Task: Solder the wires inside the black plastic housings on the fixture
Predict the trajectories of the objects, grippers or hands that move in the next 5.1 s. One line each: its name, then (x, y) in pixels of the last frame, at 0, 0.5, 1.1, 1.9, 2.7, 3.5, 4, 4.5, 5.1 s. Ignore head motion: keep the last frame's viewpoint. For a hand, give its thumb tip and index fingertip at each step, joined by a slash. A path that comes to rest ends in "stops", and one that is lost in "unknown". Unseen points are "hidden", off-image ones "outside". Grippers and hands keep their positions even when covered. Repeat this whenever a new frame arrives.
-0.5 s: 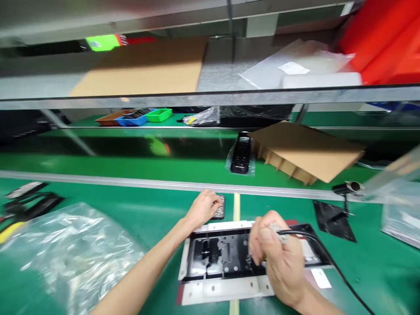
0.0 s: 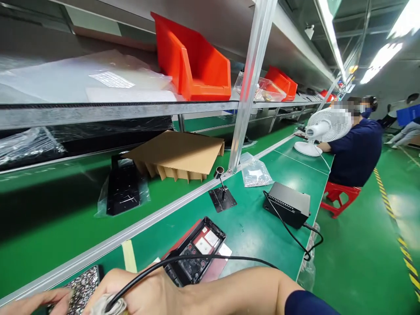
yellow-handled soldering iron: (180, 261) (185, 254) (191, 248) (192, 247) (190, 247) (191, 245) (192, 245) (194, 245) (196, 244)

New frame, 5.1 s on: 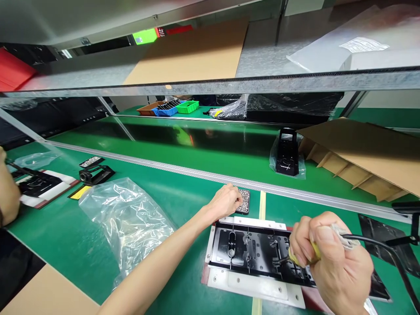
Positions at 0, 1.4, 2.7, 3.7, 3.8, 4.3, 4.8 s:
yellow-handled soldering iron: (312, 249) (306, 250) (303, 249) (307, 248) (307, 248) (310, 249) (310, 249)
left hand: (238, 200)/(238, 206) (235, 200)/(237, 206) (245, 255)/(248, 254) (232, 214)/(237, 212) (235, 205)/(238, 205) (242, 199)/(244, 202) (243, 199)/(245, 203)
right hand: (316, 223)/(315, 245) (306, 224)/(305, 243) (301, 222)/(297, 242) (305, 228)/(305, 243) (307, 226)/(306, 242) (313, 226)/(311, 246) (312, 226)/(311, 244)

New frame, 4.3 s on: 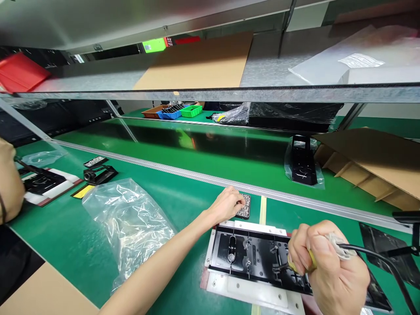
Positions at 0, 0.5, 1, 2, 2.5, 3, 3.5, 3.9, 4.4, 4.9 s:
yellow-handled soldering iron: (310, 257) (311, 257) (308, 260) (307, 261) (311, 259) (336, 256) (339, 264) (342, 262) (341, 269) (351, 269)
left hand: (242, 204)/(244, 207) (243, 204)/(245, 208) (243, 232)/(246, 234) (246, 252)/(249, 246) (246, 249)/(249, 243) (256, 231)/(260, 229) (243, 223)/(250, 224) (238, 225)/(246, 224) (237, 229)/(245, 228) (240, 230)/(247, 229)
right hand: (314, 233)/(312, 254) (312, 233)/(311, 252) (309, 235)/(307, 251) (308, 235)/(308, 255) (313, 234)/(312, 253) (358, 238)/(335, 239) (347, 228)/(340, 255) (352, 227)/(340, 250) (354, 230)/(350, 268) (371, 233)/(357, 269)

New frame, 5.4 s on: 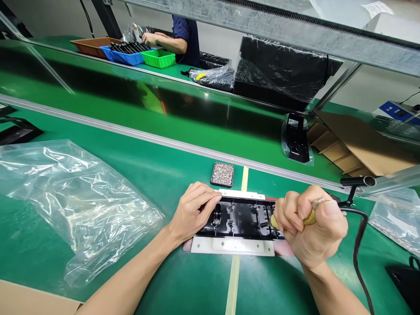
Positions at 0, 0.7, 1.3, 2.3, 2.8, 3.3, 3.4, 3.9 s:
right hand: (323, 195)/(305, 219) (315, 198)/(300, 222) (317, 200)/(301, 224) (326, 201)/(307, 224) (330, 203)/(308, 225) stops

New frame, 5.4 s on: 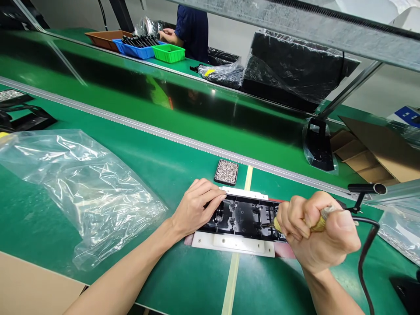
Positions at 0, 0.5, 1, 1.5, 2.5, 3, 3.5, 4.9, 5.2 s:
left hand: (223, 196)/(228, 195) (223, 196)/(228, 196) (223, 196)/(228, 195) (224, 196)/(228, 195) (222, 196)/(227, 197) (223, 196)/(227, 197) (223, 198)/(227, 197) (227, 206)/(229, 200) (229, 209)/(229, 200)

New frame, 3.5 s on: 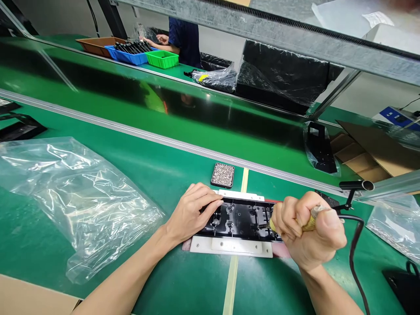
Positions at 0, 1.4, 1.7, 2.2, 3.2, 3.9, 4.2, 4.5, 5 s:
left hand: (221, 201)/(225, 199) (225, 209)/(226, 203) (226, 212)/(227, 202) (228, 214)/(227, 203) stops
right hand: (325, 205)/(303, 226) (332, 205)/(308, 228) (333, 206)/(309, 228) (332, 207)/(309, 227) (331, 207)/(309, 228) (333, 209)/(311, 228) stops

